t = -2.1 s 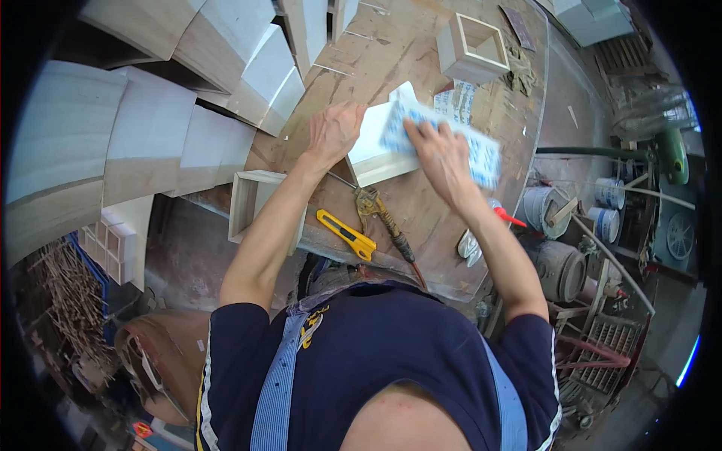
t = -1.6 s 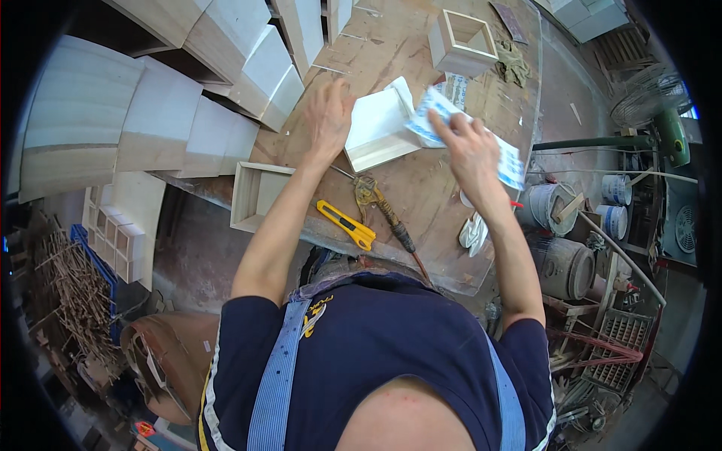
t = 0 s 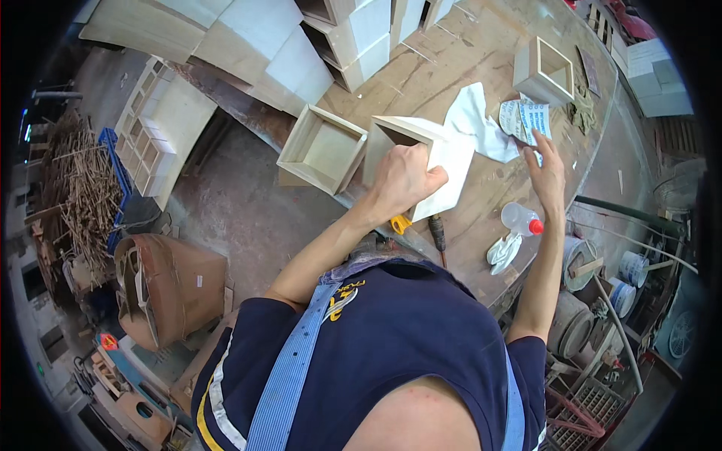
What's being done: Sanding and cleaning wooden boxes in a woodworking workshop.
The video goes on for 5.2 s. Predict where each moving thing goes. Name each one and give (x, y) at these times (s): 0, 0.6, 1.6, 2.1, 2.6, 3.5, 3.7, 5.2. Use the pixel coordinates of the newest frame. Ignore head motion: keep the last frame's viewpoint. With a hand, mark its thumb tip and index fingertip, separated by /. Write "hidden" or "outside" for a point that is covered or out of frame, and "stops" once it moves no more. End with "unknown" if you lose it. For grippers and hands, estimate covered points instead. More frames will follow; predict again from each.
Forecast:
wooden box with white-painted sides: (420, 165) (406, 169) (399, 180) stops
wooden box with white-painted sides: (545, 72) (545, 72) (545, 72) (522, 63) (466, 68) (455, 91) (455, 91) (456, 98)
blue-printed sandpaper sheet: (535, 126) (542, 143) (542, 143) (542, 143) (534, 146) (492, 122) (479, 132) (526, 133)
worn curled brown sandpaper piece: (512, 120) (512, 120) (512, 120) (512, 120) (501, 134) (453, 25) stops
left hand: (440, 166)/(422, 168) (431, 208)/(420, 199) (520, 81)/(537, 76) (509, 60)/(506, 56) (438, 55)/(444, 61) (467, 150)/(469, 121) (467, 140)/(475, 123) (465, 145)/(473, 124)
right hand: (530, 149)/(538, 129) (422, 215)/(436, 191) (516, 149)/(524, 127) (500, 140)/(505, 130) (518, 155)/(529, 137) (488, 113)/(496, 102) (490, 107)/(494, 100) (496, 128)/(487, 101)

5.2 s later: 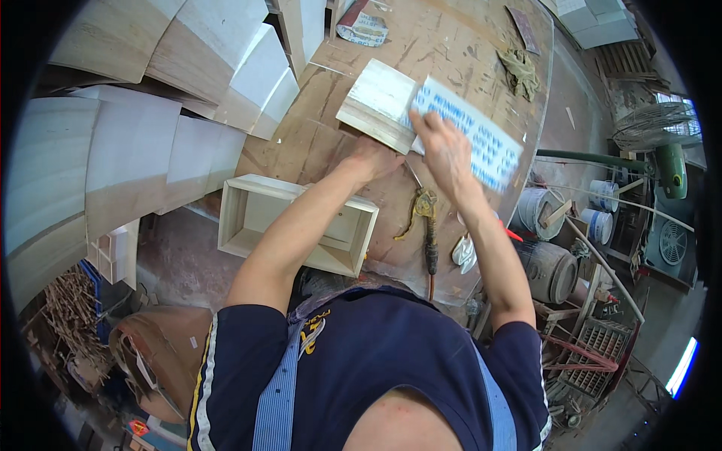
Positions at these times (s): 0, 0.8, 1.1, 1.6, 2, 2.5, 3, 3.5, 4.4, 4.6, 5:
wooden box with white-painted sides: (381, 106) (381, 107) (377, 108) (382, 101) (378, 107) (364, 113) (381, 103) (376, 99) (367, 91) stops
blue-printed sandpaper sheet: (466, 133) (460, 110) (457, 121) (476, 134) (434, 71) (413, 96) (502, 103) (441, 143) (435, 132) (473, 101) (442, 58)
left hand: (402, 155)/(406, 128) (406, 150)/(408, 133) (407, 148)/(407, 128) (402, 150)/(397, 133) (405, 152)/(395, 133) (406, 148)/(400, 126) (377, 110)/(382, 108) (401, 148)/(399, 130) (380, 141)/(375, 140) (384, 141)/(374, 145) (380, 141)/(367, 145)
right hand: (431, 135)/(416, 109) (417, 121)/(404, 102) (421, 137)/(405, 117) (447, 147)/(425, 123) (388, 85)/(374, 68) (369, 112)/(349, 96) (487, 90)/(474, 65) (406, 151)/(394, 125) (406, 140)/(389, 114) (436, 105)/(422, 85) (406, 63)/(390, 52)

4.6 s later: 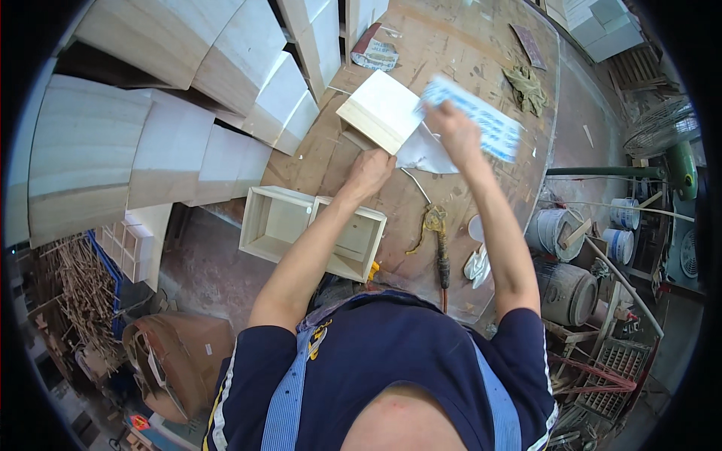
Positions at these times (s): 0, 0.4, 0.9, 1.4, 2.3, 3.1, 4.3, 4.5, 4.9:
wooden box with white-painted sides: (351, 240) (351, 240) (351, 240) (351, 240) (351, 240) (351, 240) (351, 240) (351, 240) (354, 226)
wooden box with white-painted sides: (380, 113) (379, 111) (381, 102) (388, 114) (387, 135) (395, 137) (449, 243) (418, 255) (430, 244)
wooden box with white-painted sides: (275, 223) (275, 223) (275, 223) (275, 223) (275, 223) (275, 223) (275, 223) (271, 220) (286, 210)
blue-printed sandpaper sheet: (472, 116) (441, 77) (469, 88) (497, 134) (441, 128) (442, 102) (478, 135) stops
left hand: (393, 159)/(385, 163) (390, 159)/(378, 164) (390, 132)/(389, 117) (387, 162)/(380, 161) (385, 159)/(379, 131) (381, 155)/(373, 136) (310, 242)/(306, 231) (310, 208)/(303, 199) (322, 191)/(315, 191)
right hand: (439, 123)/(425, 105) (409, 85)/(394, 76) (470, 112)/(462, 88) (464, 123)/(453, 105) (406, 138)/(389, 120) (415, 113)/(397, 98) (482, 253)/(507, 229) (449, 256)/(464, 228) (456, 247)/(470, 223)

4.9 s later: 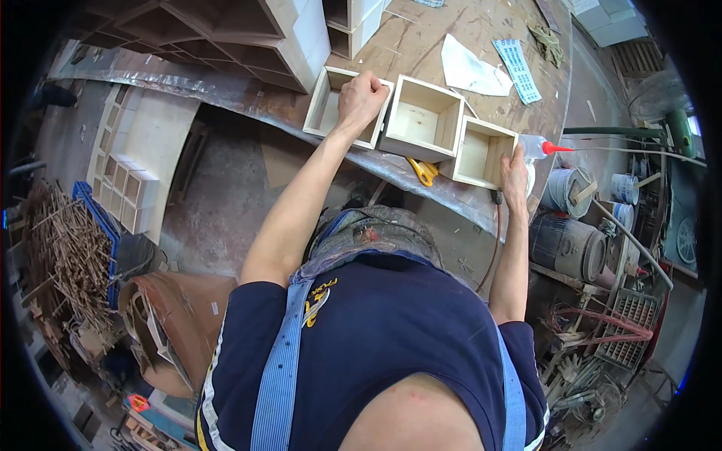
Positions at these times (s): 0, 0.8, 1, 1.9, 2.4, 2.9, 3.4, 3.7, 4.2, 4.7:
wooden box with white-painted sides: (423, 118) (420, 128) (341, 177) (123, 254) (79, 161) (101, 53) (128, 44) (116, 59) (109, 69) (120, 49)
wooden box with white-painted sides: (483, 153) (484, 148) (431, 165) (152, 205) (117, 113) (152, 23) (157, 16) stops
wooden box with white-painted sides: (344, 107) (335, 121) (260, 186) (128, 285) (77, 191) (96, 62) (121, 53) (109, 64) (103, 71) (117, 50)
left hand: (386, 89)/(376, 90) (385, 116)/(372, 113) (313, 175)/(298, 169) (129, 263)/(128, 264) (90, 176)/(85, 177) (109, 63)/(105, 61) (132, 64)/(131, 64) (119, 79)/(119, 77) (113, 87)/(113, 85) (124, 67)/(124, 60)
right hand: (507, 158)/(515, 138) (509, 160)/(514, 139) (465, 168)/(475, 139) (153, 186)/(145, 168) (126, 106)/(125, 88) (160, 27)/(167, 13) (168, 75)/(171, 63) (191, 151)/(184, 148) (231, 150)/(225, 146) (198, 160)/(195, 155)

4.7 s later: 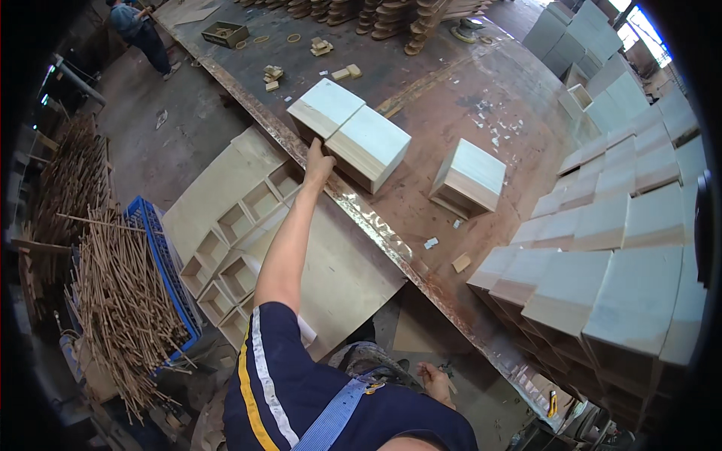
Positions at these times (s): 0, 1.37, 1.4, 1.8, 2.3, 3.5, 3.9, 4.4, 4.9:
left hand: (332, 160)/(331, 144) (308, 116)/(307, 104) (308, 116)/(308, 105) (309, 107)/(307, 103) (293, 112)/(286, 96) (282, 182)/(286, 184) (259, 379)/(252, 372) outside outside
right hand: (422, 372)/(419, 364) (417, 355)/(413, 347) (418, 355)/(413, 347) (419, 352)/(416, 344) (418, 353)/(416, 346) (421, 355)/(418, 350) (433, 349)/(426, 348) (409, 372)/(404, 372) (343, 415)/(345, 408)

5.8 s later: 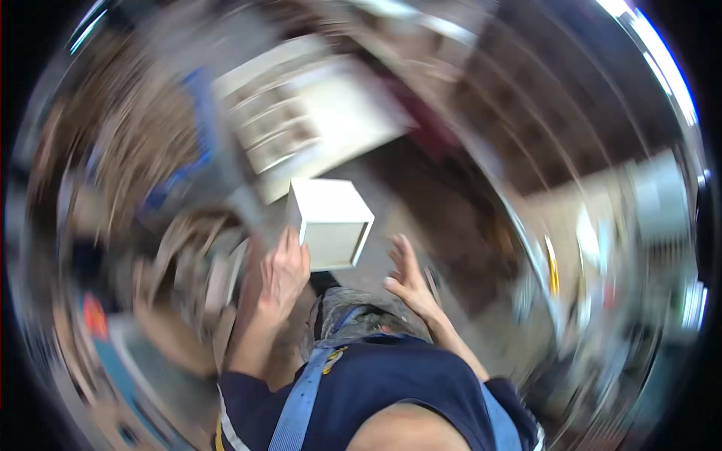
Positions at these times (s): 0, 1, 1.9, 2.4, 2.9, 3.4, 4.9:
small white wooden box: (329, 223) (539, 264) (564, 233) (564, 239) (566, 238) (569, 240) (542, 247)
blue-printed sandpaper sheet: hidden (605, 250) (605, 250) (605, 250) (603, 250) (601, 239) (598, 263)
yellow utility knife: hidden (559, 264) (568, 278) (567, 282) (567, 282) (567, 282) hidden
left hand: (303, 245)/(294, 227) (539, 238)/(535, 234) (563, 213)/(559, 209) (563, 215)/(559, 215) (564, 214)/(556, 212) (564, 217)/(557, 213) (530, 250)/(536, 250)
right hand: (384, 282)/(403, 236) (553, 280)/(548, 275) (550, 294)/(561, 280) (558, 286)/(561, 281) (594, 247)/(600, 245) (599, 237)/(599, 239) (579, 254)/(582, 240)

